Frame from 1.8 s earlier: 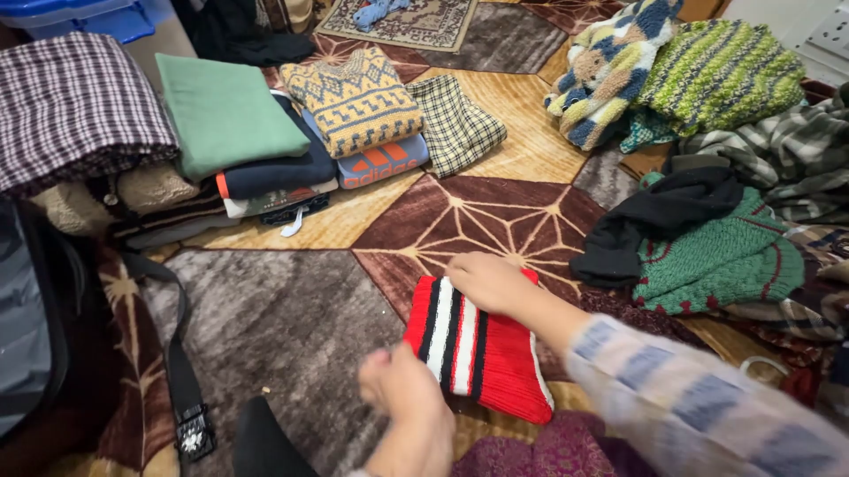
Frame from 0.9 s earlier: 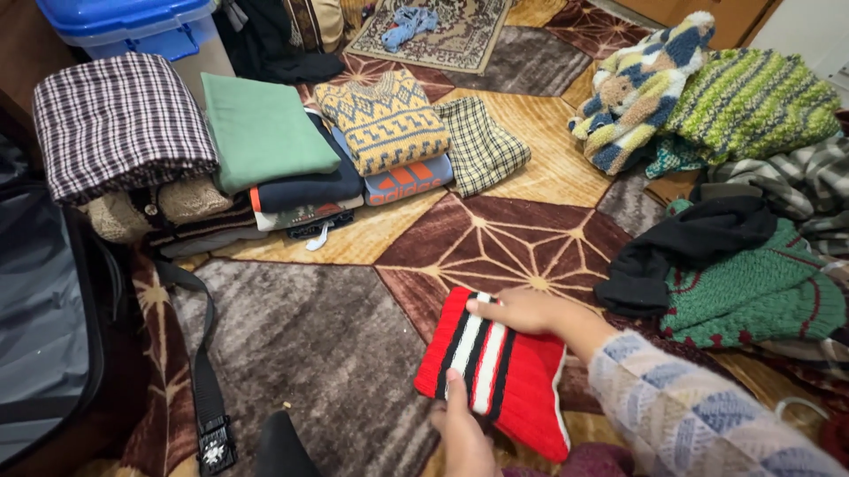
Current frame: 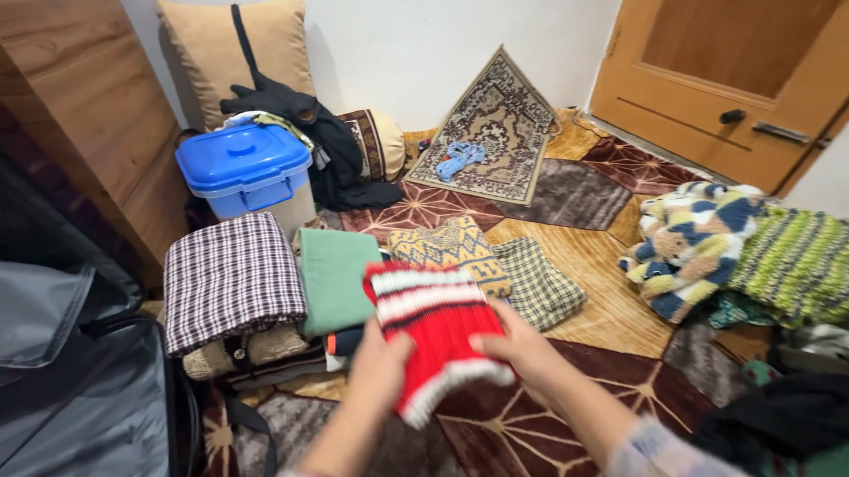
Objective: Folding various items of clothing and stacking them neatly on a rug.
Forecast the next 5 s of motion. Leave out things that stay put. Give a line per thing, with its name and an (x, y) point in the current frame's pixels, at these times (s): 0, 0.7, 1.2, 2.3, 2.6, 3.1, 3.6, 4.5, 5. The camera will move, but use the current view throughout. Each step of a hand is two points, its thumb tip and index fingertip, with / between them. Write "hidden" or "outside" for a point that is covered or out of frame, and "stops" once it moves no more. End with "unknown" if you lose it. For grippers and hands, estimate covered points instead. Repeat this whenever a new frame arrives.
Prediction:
red striped knit sweater: (435, 331) (344, 254) (347, 261) (341, 257) stops
black turtleneck top: (783, 424) (783, 424) (783, 424) (783, 424) (702, 349) (461, 466) (458, 467) outside outside
left hand: (405, 340)/(394, 310) (347, 266)/(331, 236) (355, 257)/(323, 227) (629, 435)/(677, 468) (626, 294)/(653, 310) (353, 398)/(351, 391) (411, 473)/(379, 458) outside outside/(369, 451)
right hand: (470, 340)/(467, 302) (369, 296)/(371, 254) (415, 348)/(409, 308) (773, 368)/(759, 353) (721, 354)/(693, 365) outside outside outside outside

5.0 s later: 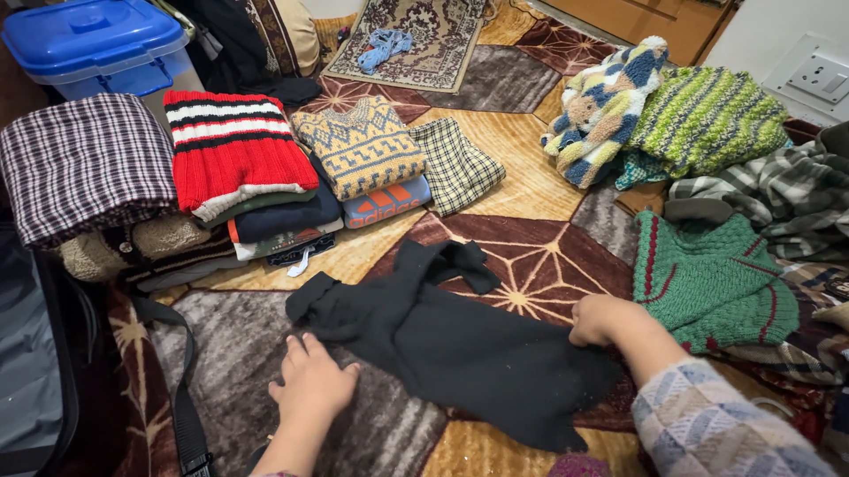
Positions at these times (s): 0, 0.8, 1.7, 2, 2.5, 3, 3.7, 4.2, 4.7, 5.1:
black turtleneck top: (464, 347) (447, 356) (448, 339) (449, 338) (443, 331) (441, 336) (457, 354) (472, 361) (466, 359) (476, 363)
left hand: (358, 361)/(304, 335) (320, 373)/(345, 370) (428, 447)/(414, 453) (417, 440)/(409, 428) outside/(400, 468) (415, 409)/(407, 390) (419, 403)/(405, 399) (434, 389)/(429, 334) (447, 379)/(450, 327) (447, 382)/(468, 341)
right hand: (579, 333)/(580, 332) (527, 298)/(517, 300) (566, 295)/(569, 280) (578, 337)/(604, 346) (701, 397)/(698, 393) (579, 385)/(575, 369) (645, 404)/(630, 410) (605, 339)/(619, 332) (488, 380)/(488, 329) (572, 354)/(572, 308)

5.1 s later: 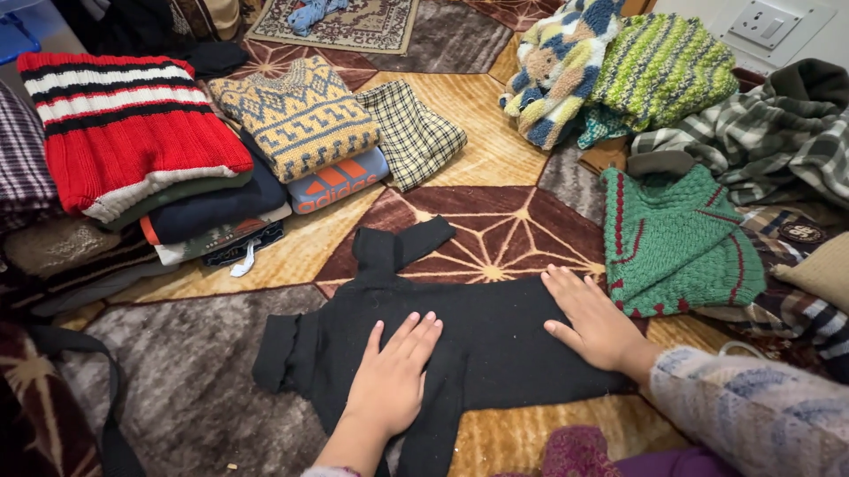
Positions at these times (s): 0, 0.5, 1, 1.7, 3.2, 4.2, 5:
black turtleneck top: (448, 344) (438, 343) (431, 345) (408, 374) (423, 382) (449, 353) (449, 350)
left hand: (421, 370)/(439, 324) (416, 352)/(398, 301) (415, 346)/(419, 340) (409, 370)/(399, 361) (400, 349)/(401, 348) (414, 326)/(372, 325) (396, 291)/(377, 268)
right hand: (544, 323)/(540, 276) (450, 318)/(436, 290) (431, 318)/(439, 301) (420, 347)/(421, 342) (569, 322)/(588, 317) (573, 304)/(575, 294) (527, 311)/(535, 309)

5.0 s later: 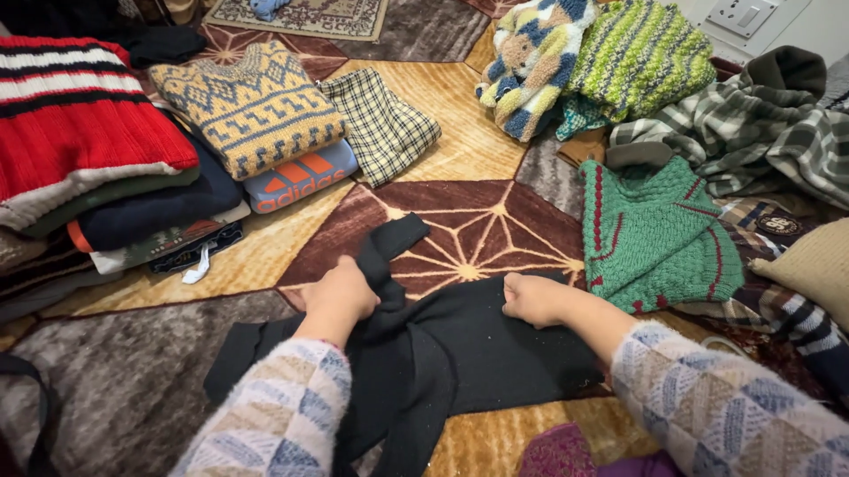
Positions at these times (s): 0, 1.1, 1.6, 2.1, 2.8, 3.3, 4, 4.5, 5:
black turtleneck top: (427, 351) (417, 356) (418, 348) (412, 356) (417, 341) (421, 344) (427, 335) (445, 346) (450, 345)
left hand: (370, 292)/(351, 268) (338, 310)/(355, 266) (349, 313)/(360, 282) (337, 320)/(349, 292) (339, 371)/(315, 394) (319, 344)/(303, 346) (308, 318)/(295, 308) (338, 314)/(336, 306) (381, 346)/(377, 344)
right hand: (507, 308)/(515, 306) (480, 315)/(469, 290) (550, 286)/(543, 282) (471, 325)/(428, 321) (524, 311)/(528, 309) (531, 313)/(556, 296) (358, 336)/(358, 359) (411, 320)/(409, 310) (418, 316)/(415, 282)

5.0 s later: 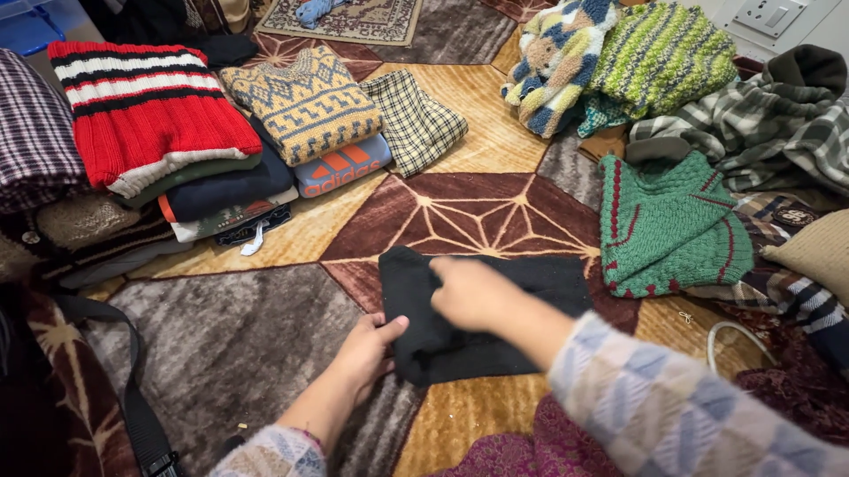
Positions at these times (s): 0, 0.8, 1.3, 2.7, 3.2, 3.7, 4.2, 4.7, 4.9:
black turtleneck top: (471, 321) (456, 323) (483, 318) (490, 301) (412, 139) (291, 103) (281, 96) (276, 86) (276, 86)
left hand: (408, 320)/(404, 319) (466, 330)/(423, 267) (488, 334)/(481, 297) (414, 300)/(412, 296) (399, 322)/(378, 294) (392, 309)/(387, 302) (392, 309)/(384, 302) (399, 328)/(370, 291) (390, 334)/(363, 290)
right hand: (443, 292)/(440, 263) (453, 286)/(442, 299) (503, 304)/(500, 303) (511, 296)/(494, 278) (427, 131)/(418, 126) (321, 75)/(338, 79) (250, 109)/(259, 88) (270, 129)/(265, 98) (418, 211)/(409, 183)

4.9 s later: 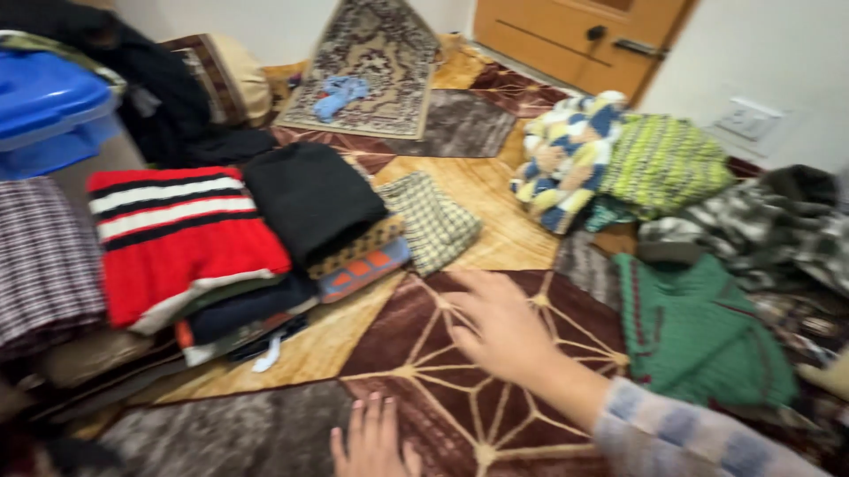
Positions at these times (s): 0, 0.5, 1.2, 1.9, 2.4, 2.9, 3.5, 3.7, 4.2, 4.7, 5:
green knit vest with maroon stripes: (696, 331) (690, 333) (402, 387) (411, 385) (413, 383) (416, 380) outside outside (433, 370) (428, 405) (423, 399)
left hand: (416, 447)/(388, 397) (393, 448)/(379, 403) (368, 466)/(352, 443) (334, 438)/(316, 442) (332, 419)/(339, 421) (305, 403)/(319, 418) (86, 397)/(133, 405) (253, 348)/(265, 355) (285, 450)/(286, 449) outside/(352, 476) outside/(385, 474)
right hand: (457, 325)/(447, 295) (677, 334)/(722, 320) (480, 453)/(467, 404) (504, 372)/(513, 332) (483, 393)/(489, 387) (481, 390)/(491, 374) (705, 237)/(704, 230) (664, 256)/(658, 263) (594, 383)/(568, 372) (564, 473)/(545, 429) (558, 446)/(544, 430)

